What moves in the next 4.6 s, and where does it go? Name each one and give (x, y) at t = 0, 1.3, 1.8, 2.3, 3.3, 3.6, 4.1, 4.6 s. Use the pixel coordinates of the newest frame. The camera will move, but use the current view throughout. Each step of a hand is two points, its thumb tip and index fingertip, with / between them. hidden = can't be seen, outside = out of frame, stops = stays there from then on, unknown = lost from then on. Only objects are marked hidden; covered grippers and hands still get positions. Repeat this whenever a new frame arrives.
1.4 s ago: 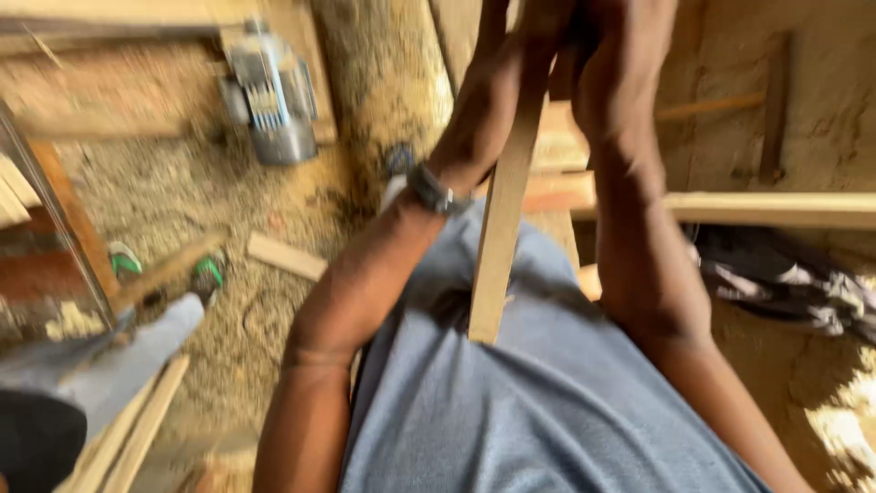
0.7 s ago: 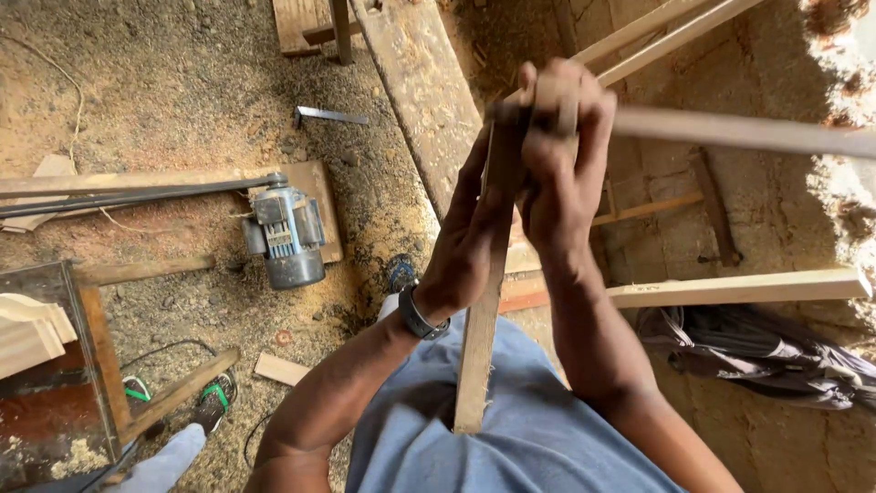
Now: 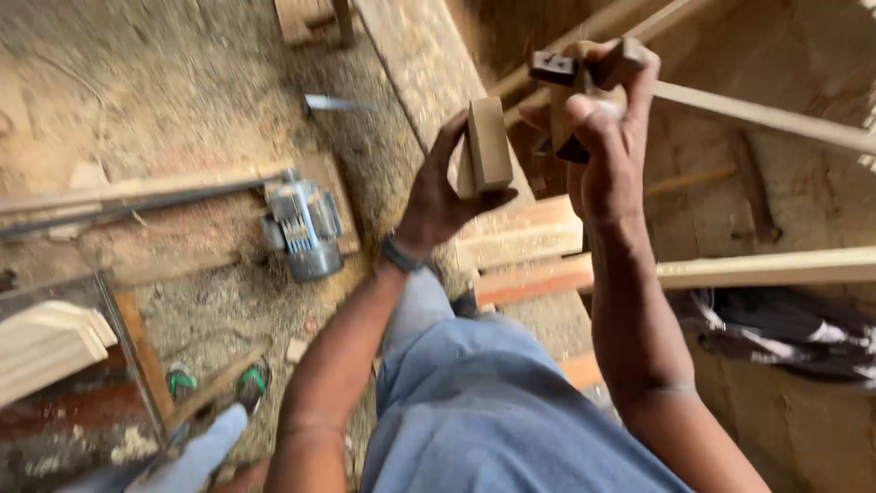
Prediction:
wooden marking gauge: (591, 90) (493, 102) (481, 99) (486, 149) (496, 242) (501, 242) (498, 234) (487, 238)
short pale wooden board: (485, 148) hidden hidden (477, 163) (473, 239) (481, 243) (486, 249) (483, 253)
right hand: (579, 105)/(599, 68) (499, 81)/(495, 90) (484, 87)/(490, 84) unknown

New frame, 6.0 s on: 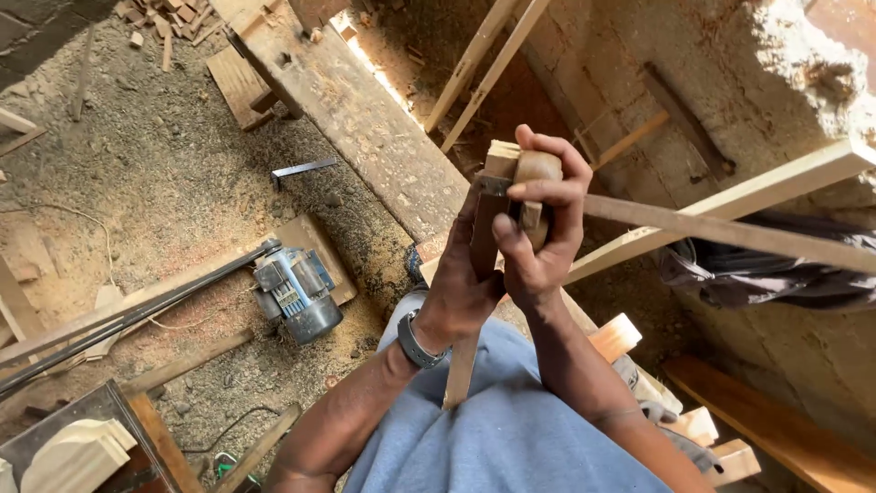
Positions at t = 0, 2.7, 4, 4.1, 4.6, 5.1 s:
wooden marking gauge: (537, 192) (435, 108) (426, 231) (431, 228) (505, 207) (519, 340)
short pale wooden board: (480, 260) (367, 190) (429, 246) (436, 248) (382, 172) (346, 135)
left hand: (496, 272)/(475, 181) (400, 213)/(382, 186) (435, 256)/(425, 227) (443, 256)/(432, 241) (420, 195)/(422, 155) unknown
right hand: (498, 212)/(521, 182) (433, 79)/(447, 109) (418, 229)/(422, 227) (420, 225)/(425, 223) (502, 194)/(504, 195) (529, 325)/(527, 328)

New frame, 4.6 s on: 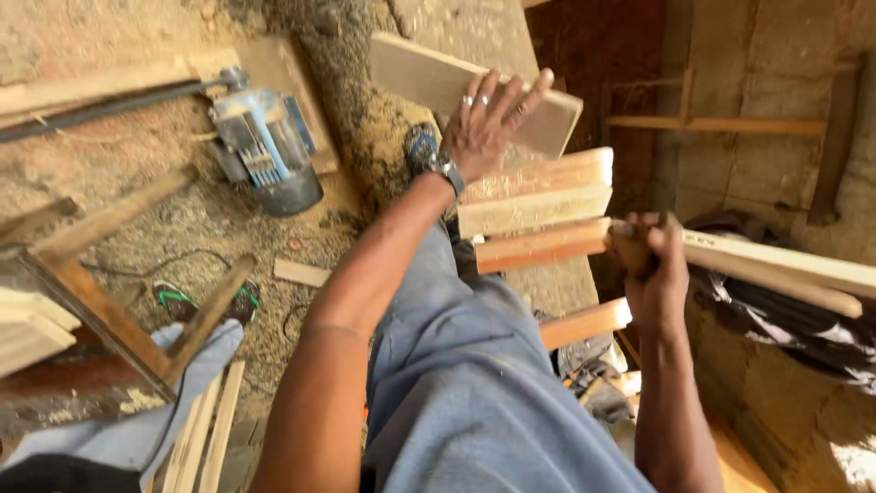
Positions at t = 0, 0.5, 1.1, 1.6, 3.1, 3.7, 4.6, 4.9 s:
wooden marking gauge: (643, 246) (554, 334) (579, 379) (595, 363) outside (820, 444) (674, 170) (550, 91)
short pale wooden board: (472, 93) outside stops
short pale wooden board: (534, 211) (534, 211) (532, 202) (554, 217) (622, 378) (594, 344) (502, 95) (506, 54)
right hand: (651, 232)/(644, 223) (571, 326)/(561, 318) (590, 368)/(584, 356) (608, 359)/(602, 343) (849, 359)/outside (771, 485)/(816, 417) (666, 178)/(686, 116) (550, 84)/(542, 56)

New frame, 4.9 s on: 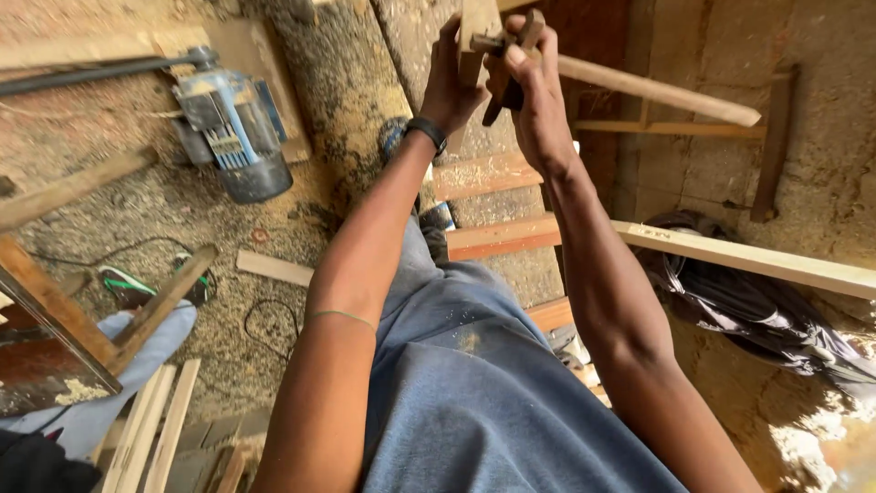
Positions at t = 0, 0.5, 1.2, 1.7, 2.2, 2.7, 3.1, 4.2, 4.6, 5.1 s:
wooden marking gauge: (515, 63) (508, 49) (514, 56) (530, 84) (531, 213) (499, 218) (499, 219) (481, 206) (483, 220) (499, 252)
short pale wooden board: (476, 41) (488, 61) (490, 71) (487, 122) (479, 146) (471, 137) (474, 148) (453, 164) (456, 156) (477, 149)
left hand: (480, 82)/(465, 16) (480, 78)/(477, 43) (483, 81)/(480, 54) (493, 125)/(484, 85) (492, 195)/(483, 142) (488, 125)/(512, 152) (497, 200)/(501, 201) (455, 168)/(464, 185) (460, 177)/(468, 186) (506, 166)/(499, 160)
right hand: (515, 53)/(509, 29) (517, 19)/(505, 33) (514, 25)/(526, 57) (530, 57)/(530, 55) (536, 192)/(522, 181) (500, 204)/(496, 180) (508, 194)/(496, 186) (475, 194)/(487, 200) (475, 204)/(476, 201) (496, 233)/(500, 229)

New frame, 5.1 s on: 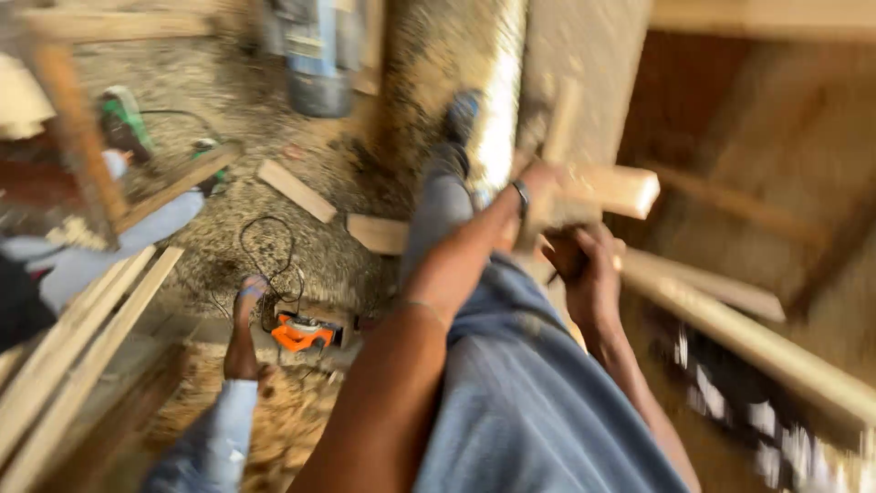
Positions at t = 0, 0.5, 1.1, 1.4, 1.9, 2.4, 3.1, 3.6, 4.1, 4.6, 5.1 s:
wooden marking gauge: (572, 253) (665, 306) outside outside outside outside (558, 422) (567, 351) (611, 327) (824, 88) (649, 90)
short pale wooden board: (554, 151) (571, 227) (548, 371) (564, 381) (572, 383) (542, 272) (506, 275) (522, 293) (541, 275) (675, 68) outside
left hand: (576, 177)/(569, 169) (596, 224)/(621, 79) (587, 418)/(605, 367) (585, 413)/(604, 366) (571, 398)/(622, 385) (542, 361)/(574, 270) (500, 325)/(504, 256) (512, 334)/(520, 275) (541, 309)/(531, 247) (636, 149)/(646, 32) (590, 131)/(606, 71)
right hand: (578, 234)/(581, 232) (657, 277)/(679, 226) outside outside outside outside (580, 421)/(576, 414) (581, 333)/(587, 356) (615, 317)/(617, 304) (859, 66)/(843, 42) (651, 79)/(651, 73)

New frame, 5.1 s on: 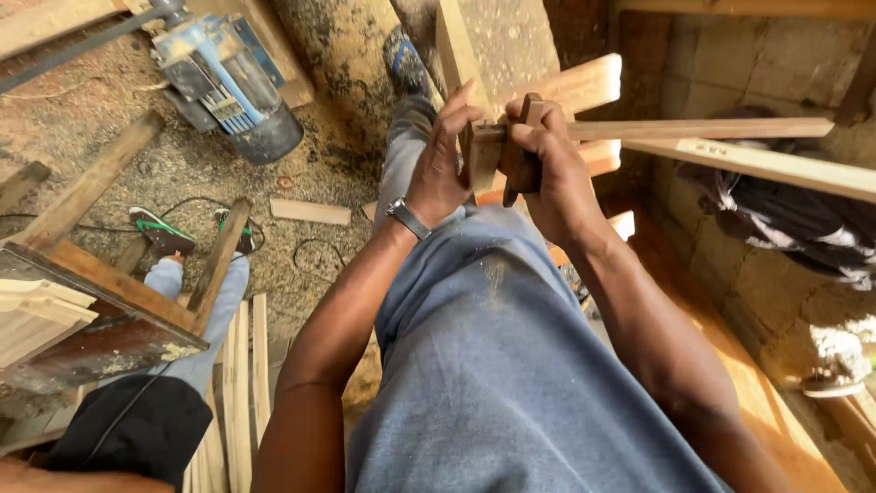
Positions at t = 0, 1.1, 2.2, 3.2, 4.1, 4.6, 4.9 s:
wooden marking gauge: (523, 142) (522, 146) (608, 271) (645, 287) (680, 268) (859, 276) (854, 298)
short pale wooden board: (467, 89) (482, 95) outside outside stops
reddish wooden board: (597, 157) (597, 157) (597, 157) (577, 207) (579, 248) (672, 299) (669, 311)
left hand: (501, 164)/(481, 117) (489, 161)/(474, 106) outside (572, 245)/(578, 210) (570, 304)/(595, 251) (704, 344)/(758, 311) (701, 363)/(749, 309)
right hand: (519, 134)/(518, 120) (514, 139)/(514, 132) (629, 262)/(620, 254) (664, 287)/(657, 272) (708, 272)/(699, 239) outside outside

